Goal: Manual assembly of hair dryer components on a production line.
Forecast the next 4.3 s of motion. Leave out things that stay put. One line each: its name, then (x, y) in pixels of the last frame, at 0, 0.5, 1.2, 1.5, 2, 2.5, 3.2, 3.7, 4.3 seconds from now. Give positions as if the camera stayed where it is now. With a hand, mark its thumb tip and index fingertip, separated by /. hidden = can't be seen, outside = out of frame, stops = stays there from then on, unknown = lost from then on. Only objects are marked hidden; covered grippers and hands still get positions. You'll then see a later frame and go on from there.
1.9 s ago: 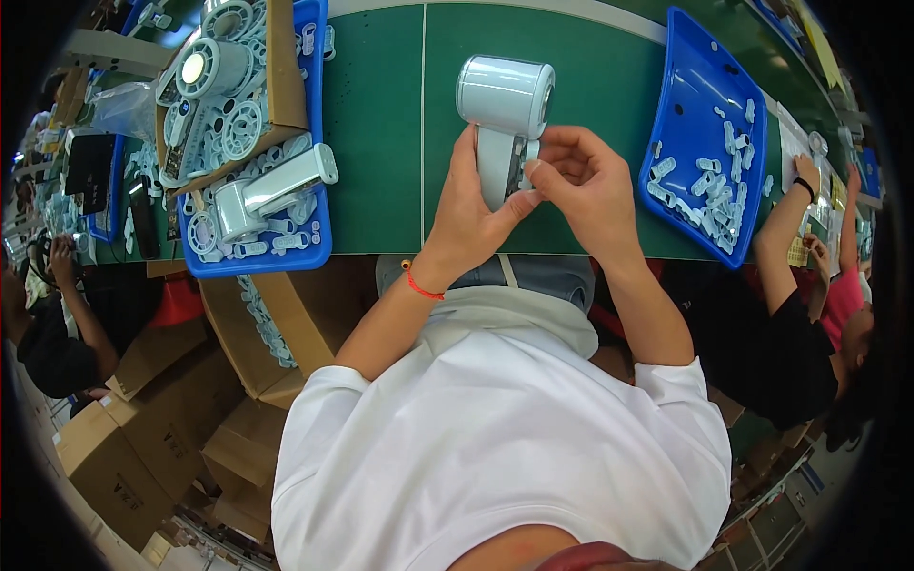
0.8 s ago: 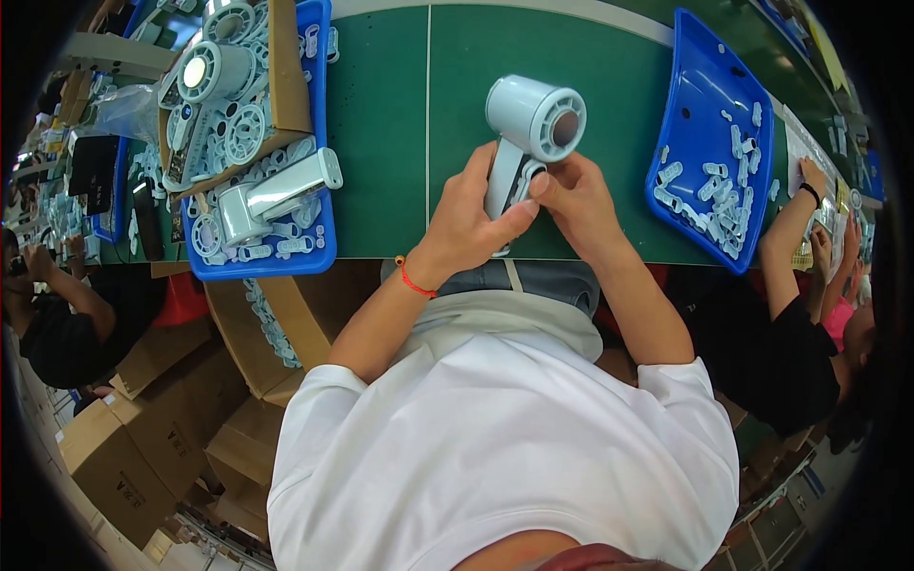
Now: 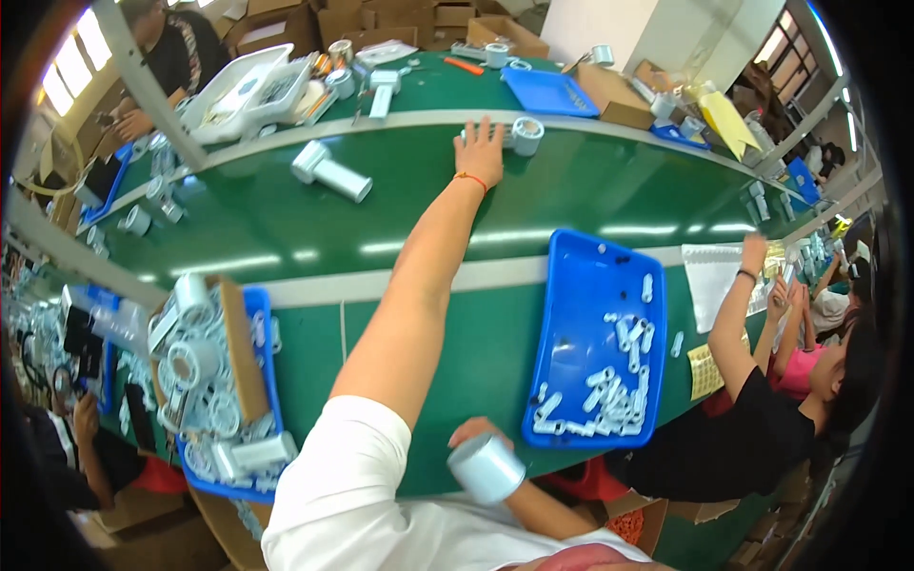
pale blue dryer body: (484, 465) (487, 437) (415, 450) (423, 450) (417, 448) (415, 450) (553, 182) stops
pale blue dryer body: (511, 137) (454, 224) (390, 361) stops
pale blue dryer body: (328, 170) (328, 170) (328, 170) (328, 170) (328, 170) (328, 170) (328, 170) (468, 150) (433, 206)
left hand: (495, 164)/(496, 127) (452, 256)/(439, 242) (388, 489)/(370, 481) (428, 464)/(423, 438) (431, 457)/(427, 437) (430, 461)/(427, 437) (393, 384)/(387, 367) (516, 162)/(483, 130) (437, 185)/(427, 149)
right hand: (465, 447)/(458, 436) (461, 442)/(456, 432) (433, 457)/(412, 421) (458, 463)/(443, 428) (447, 457)/(439, 431) (448, 458)/(439, 433) (524, 197)/(535, 193) (618, 257)/(617, 250) (530, 405)/(523, 398)

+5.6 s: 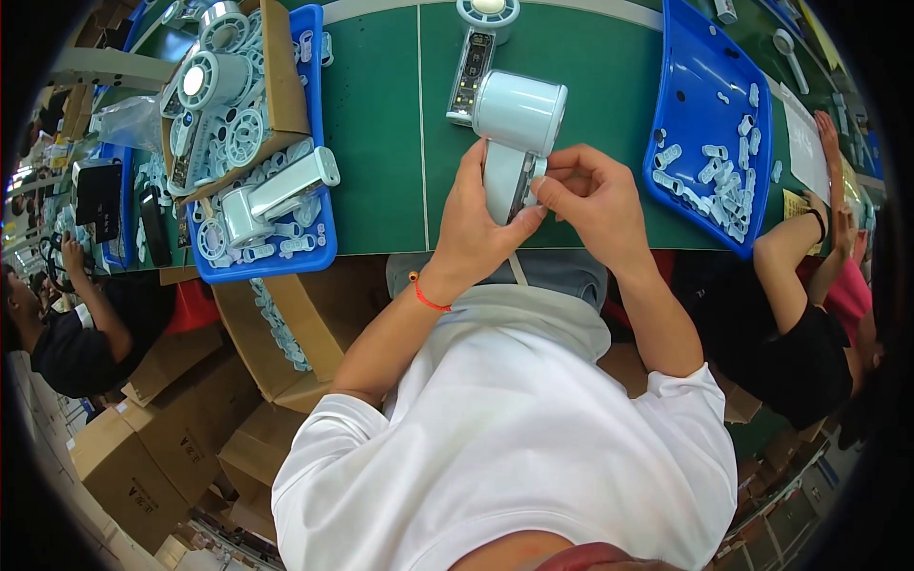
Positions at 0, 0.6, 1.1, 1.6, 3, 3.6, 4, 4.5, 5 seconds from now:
pale blue dryer body: (514, 143) (518, 139) (527, 149) (610, 160) (527, 131) outside outside stops
pale blue dryer body: hidden hidden hidden hidden hidden outside outside outside (483, 6)
small pale blue button cover: (536, 180) (533, 178) (537, 181) hidden (547, 159) outside hidden hidden hidden
small pale blue button cover: hidden hidden hidden hidden hidden hidden hidden (680, 145) (710, 155)
left hand: (541, 210)/(496, 136) (530, 205)/(506, 158) (536, 208)/(523, 171) (501, 212)/(507, 200) (489, 177)/(426, 115) outside outside outside outside
right hand: (535, 183)/(543, 165) (527, 175)/(526, 154) (534, 177)/(517, 152) (550, 168)/(562, 154) (537, 188)/(547, 134) (677, 171)/(666, 138) (667, 186)/(664, 157) (681, 156)/(677, 128) (689, 154)/(699, 126)

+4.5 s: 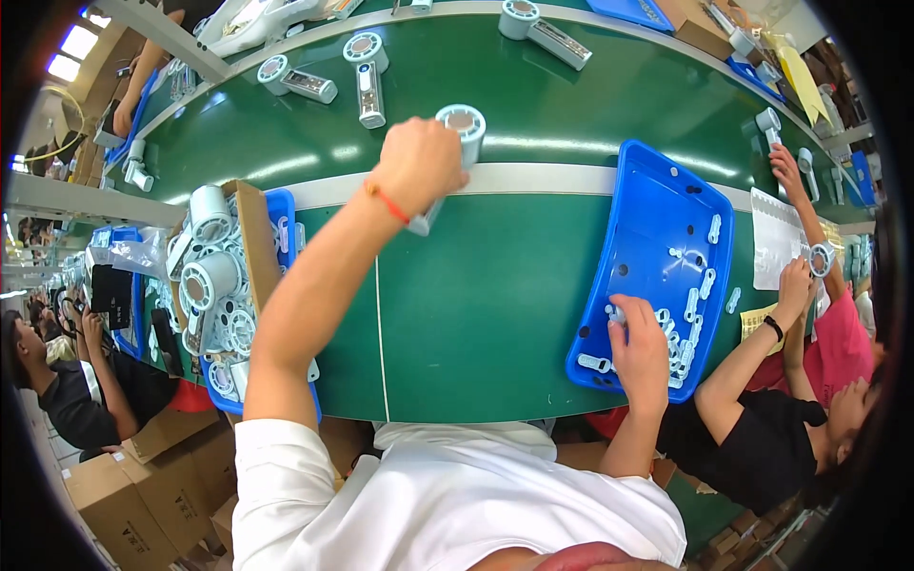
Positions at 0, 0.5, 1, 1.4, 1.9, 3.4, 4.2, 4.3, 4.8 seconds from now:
pale blue dryer body: (447, 160) (437, 193) stops
pale blue dryer body: (543, 33) (566, 47) (516, 158) (407, 387) (415, 401) (485, 445) (426, 395) stops
small pale blue button cover: (617, 317) (638, 336) (587, 323) (515, 373) (470, 384) hidden (460, 378) stops
left hand: (465, 174)/(431, 158) (587, 46)/(559, 33) (524, 14)/outside (446, 390)/(438, 321) (466, 409)/(454, 342) (467, 401)/(416, 328) (453, 388)/(444, 353) stops
right hand: (618, 326)/(616, 301) (618, 335)/(632, 308) (594, 332)/(593, 282) (515, 385)/(513, 332) (470, 390)/(469, 356) (465, 398)/(475, 354) (482, 383)/(465, 344) (479, 384)/(464, 350) (473, 380)/(461, 352)

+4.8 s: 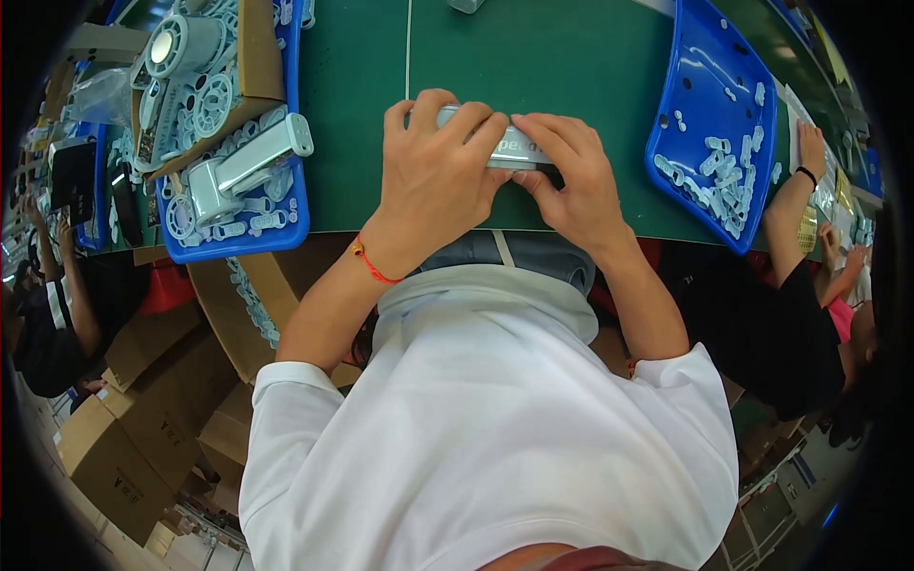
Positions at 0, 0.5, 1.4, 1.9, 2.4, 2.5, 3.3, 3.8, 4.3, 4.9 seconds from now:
pale blue dryer body: (488, 140) (495, 138) outside outside hidden hidden hidden hidden hidden hidden
pale blue dryer body: outside outside outside hidden (470, 108) (478, 113) (495, 111) (515, 125) (519, 124) (615, 134)
small pale blue button cover: hidden hidden (697, 119) (566, 167) (522, 147) (519, 151) (518, 150) (519, 162) (526, 159) hidden
left hand: (497, 170)/(501, 123) (494, 167)/(502, 109) outside outside (517, 177)/(461, 103) (523, 186)/(463, 106) (519, 175)/(467, 99) (516, 189)/(503, 121) (535, 181)/(503, 127) (513, 162)/(468, 87)
right hand: (523, 175)/(517, 122) (522, 167)/(524, 114) (696, 127)/(699, 104) (583, 185)/(571, 153) (532, 152)/(522, 116) (523, 157)/(517, 122) (520, 149)/(528, 131) (545, 130)/(510, 114) (552, 120)/(514, 141) (552, 148)/(565, 82)

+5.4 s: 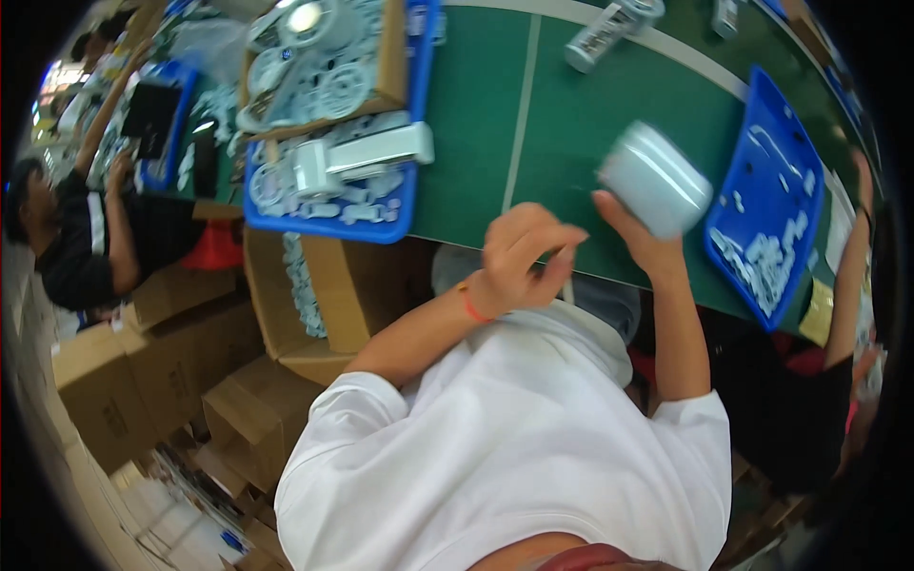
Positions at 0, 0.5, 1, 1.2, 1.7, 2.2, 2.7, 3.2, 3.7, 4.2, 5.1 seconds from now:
pale blue dryer body: (653, 183) (585, 202) (585, 203) (598, 201) (594, 189) (599, 194) (596, 150) (572, 187) (570, 190) (572, 195) (559, 154)
pale blue dryer body: hidden hidden hidden hidden hidden hidden outside outside outside (683, 59) (683, 59)
pale blue dryer body: hidden hidden hidden hidden hidden hidden outside outside outside outside (531, 42)
left hand: (566, 244)/(579, 234) (584, 238)/(599, 188) (586, 235)/(602, 189) (585, 238)/(599, 185) (587, 232)/(585, 174) (579, 233)/(591, 177) (585, 199)/(548, 126) (557, 194)/(557, 182) (558, 195)/(558, 187) (555, 201)/(557, 194) (535, 175)/(540, 166)
right hand: (595, 199)/(608, 164) (613, 243)/(611, 185) (619, 239)/(624, 200) (613, 240)/(624, 245) (619, 197)/(591, 229) (625, 210)/(614, 240) (587, 224)/(627, 144) (693, 3)/outside (700, 27)/(718, 13) outside (577, 52)/(547, 11)

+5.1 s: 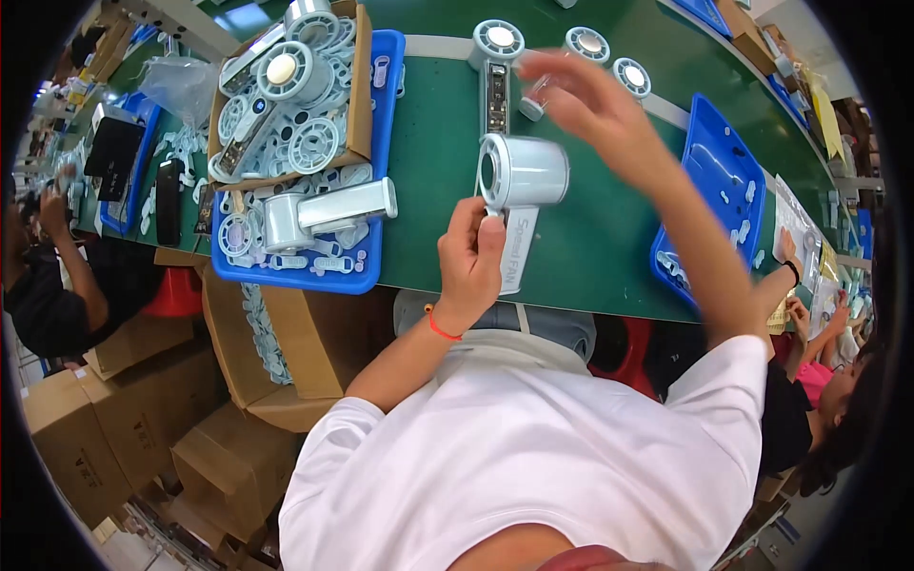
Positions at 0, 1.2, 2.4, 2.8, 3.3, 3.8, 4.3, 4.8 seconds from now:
pale blue dryer body: (518, 200) (539, 210) (498, 198) (527, 199) (533, 201) (532, 200) (544, 210) (647, 258)
left hand: (498, 222)/(500, 212) (535, 243)/(529, 261) (549, 283)/(503, 193) (553, 265)/(518, 190) (546, 259)/(511, 193) (543, 264)/(520, 203) (538, 268)/(521, 206) (545, 266)/(519, 195)
right hand: (541, 111)/(514, 68) (585, 153)/(565, 139) (549, 241)/(546, 213) (550, 241)/(554, 220) (547, 238)/(553, 224) (542, 233)/(551, 233) (547, 241)/(552, 244) (560, 240)/(578, 209)

